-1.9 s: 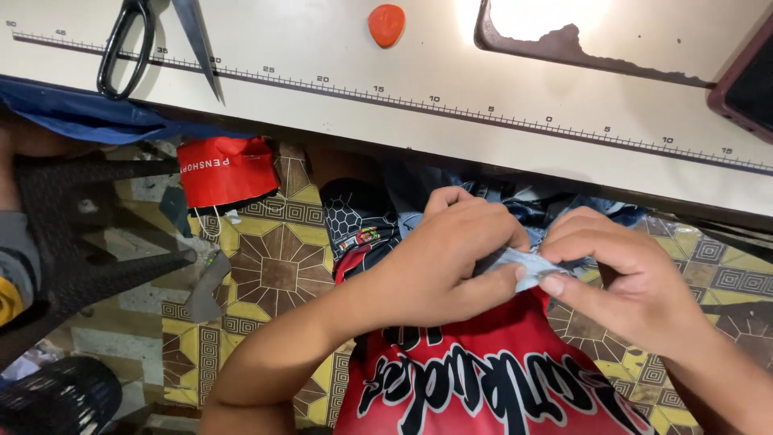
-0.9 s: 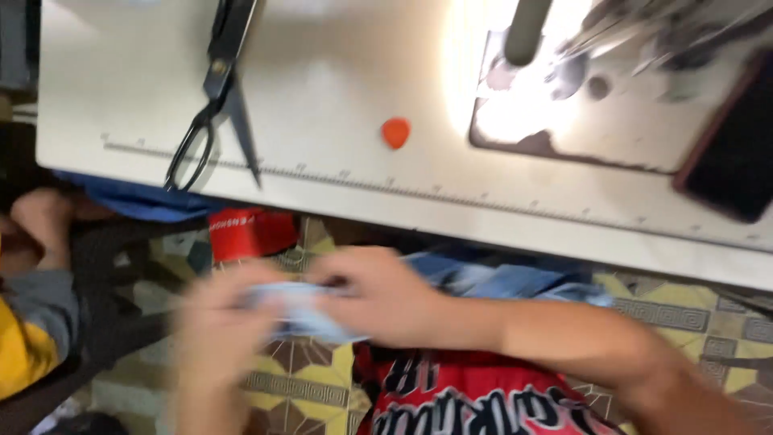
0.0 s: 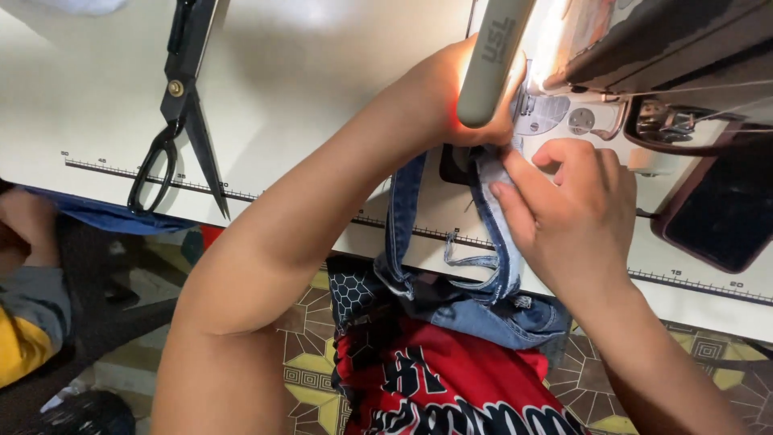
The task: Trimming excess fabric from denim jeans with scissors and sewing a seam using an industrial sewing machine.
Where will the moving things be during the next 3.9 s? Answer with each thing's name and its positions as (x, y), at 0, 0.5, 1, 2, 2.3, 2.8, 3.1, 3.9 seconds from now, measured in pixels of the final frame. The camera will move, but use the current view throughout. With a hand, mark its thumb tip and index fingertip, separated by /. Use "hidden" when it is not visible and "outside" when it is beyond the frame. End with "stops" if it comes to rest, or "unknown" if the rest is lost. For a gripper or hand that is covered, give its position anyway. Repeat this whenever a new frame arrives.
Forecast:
blue denim jeans: (498, 239) (497, 244) (495, 252) (482, 240) stops
left hand: (494, 129)/(488, 103) (502, 139)/(495, 106) (484, 174)/(505, 137) (496, 122)/(518, 100) (498, 119)/(518, 97) (492, 134)/(506, 110) (496, 126)/(514, 104) (491, 124)/(502, 120)
right hand: (504, 182)/(513, 164) (493, 193)/(504, 162) (507, 185)/(506, 144) (488, 168)/(517, 136) (476, 179)/(510, 141) (465, 190)/(513, 149) (476, 180)/(519, 141) (469, 187)/(515, 160)

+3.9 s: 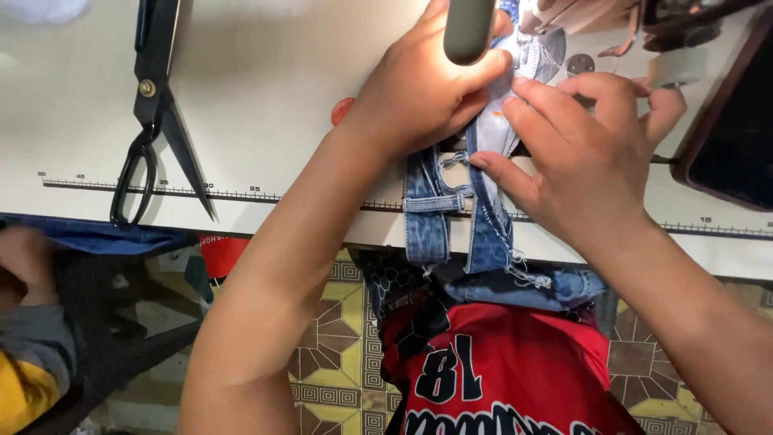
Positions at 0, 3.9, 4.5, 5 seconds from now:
left hand: (483, 80)/(494, 70) (490, 82)/(502, 62) (483, 79)/(496, 63) (494, 74)/(510, 52)

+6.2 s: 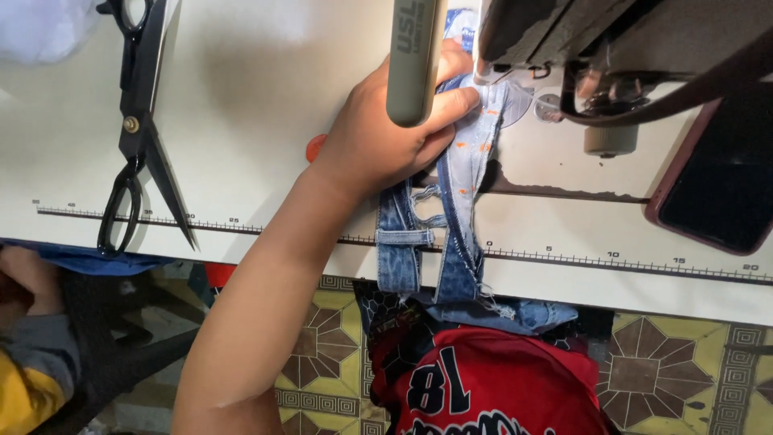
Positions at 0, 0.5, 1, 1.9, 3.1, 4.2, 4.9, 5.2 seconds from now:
blue denim jeans: (459, 233) (459, 254) (462, 252) (430, 300) (421, 258) (423, 253) (446, 246) (448, 237)
left hand: (457, 112)/(471, 97) (442, 143)/(428, 145) (439, 304)/(432, 309) (398, 367)/(406, 358) (401, 279)/(395, 293) (412, 302)/(408, 254) (438, 236)/(415, 229) (426, 213)/(417, 220)
right hand: (548, 403)/(562, 372) (504, 276)/(521, 237) (487, 194)/(480, 202) (470, 288)/(464, 254) (477, 192)/(467, 192) (494, 198)/(455, 188) (475, 199)/(451, 187) (488, 192)/(455, 181)

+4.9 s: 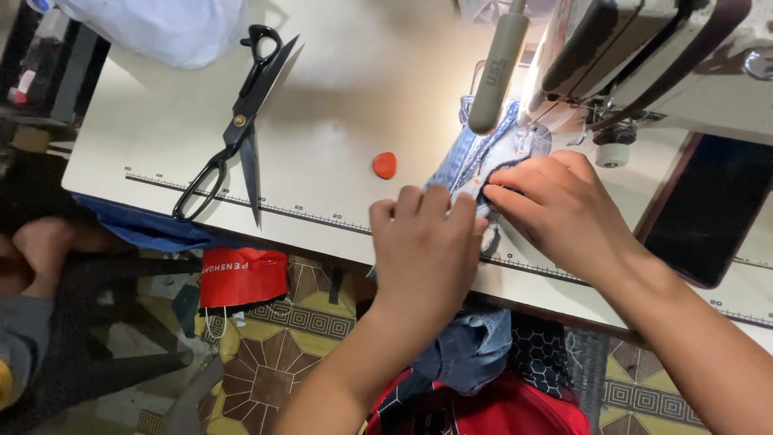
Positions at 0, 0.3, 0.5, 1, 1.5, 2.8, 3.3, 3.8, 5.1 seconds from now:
blue denim jeans: (481, 236) (482, 231) (482, 225) (496, 221) (504, 214) (482, 228) (490, 221) (492, 221) (502, 225)
left hand: (478, 222)/(463, 210) (469, 206)/(461, 210) (468, 209)/(463, 208) (519, 238)/(490, 215) (486, 223)/(500, 215) (504, 221)/(487, 216) (476, 238)/(489, 220) (483, 227)/(494, 215) (503, 224)/(490, 197)
right hand: (504, 208)/(488, 193) (515, 203)/(492, 189) (510, 201)/(500, 199) (513, 212)/(508, 207) (527, 209)/(514, 204) (519, 223)/(508, 222) (513, 217)/(508, 219) (513, 219)/(513, 219) (527, 240)/(516, 230)

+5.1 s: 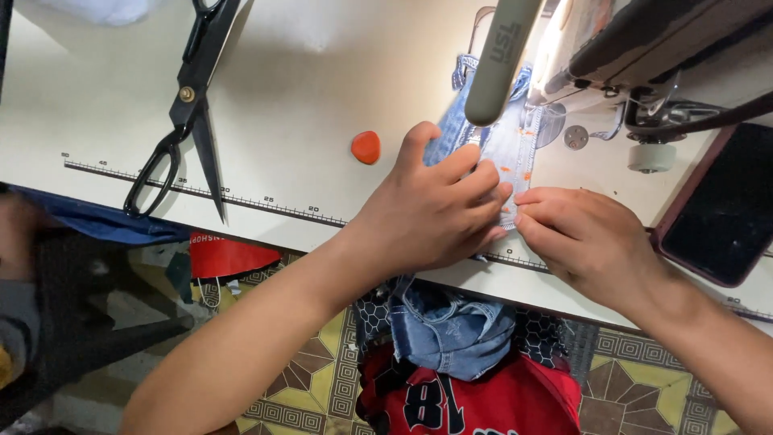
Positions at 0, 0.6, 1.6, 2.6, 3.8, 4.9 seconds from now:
blue denim jeans: (502, 217) (499, 223) (485, 209) (493, 220) (490, 210) (486, 202)
left hand: (503, 221)/(490, 188) (487, 214)/(484, 228) (474, 217)/(485, 214) (476, 232)/(480, 228) (467, 230)/(483, 225) (455, 226)/(470, 224)
right hand: (529, 230)/(518, 219) (521, 217)/(512, 218) (517, 202)/(502, 187) (510, 233)/(498, 219) (525, 174)/(504, 166) (528, 165)/(505, 165)

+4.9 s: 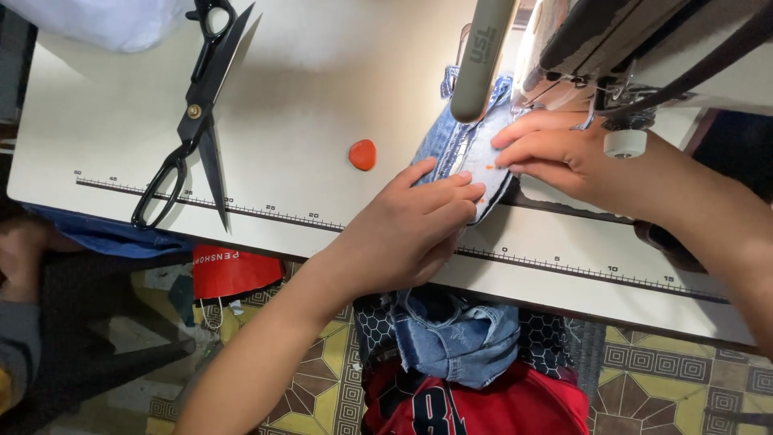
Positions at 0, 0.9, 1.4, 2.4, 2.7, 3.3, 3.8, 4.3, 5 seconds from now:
blue denim jeans: (481, 203) (493, 204) (494, 214) (494, 216) (486, 232) (475, 224) (475, 222) (474, 212) (467, 203)
left hand: (451, 226)/(466, 222) (466, 235)/(475, 227) (489, 238)/(489, 236) (507, 258)/(497, 233) (515, 271)/(490, 208) (482, 234)/(485, 189) (478, 221)/(481, 189) (477, 206)/(478, 178) (473, 192)/(481, 165)
right hand: (519, 167)/(498, 168) (535, 196)/(508, 185) (530, 223)/(505, 195) (529, 232)/(503, 204) (529, 242)/(512, 214) (533, 239)/(503, 205) (531, 238)/(506, 203) (527, 227)/(503, 196) (531, 219)/(512, 178)

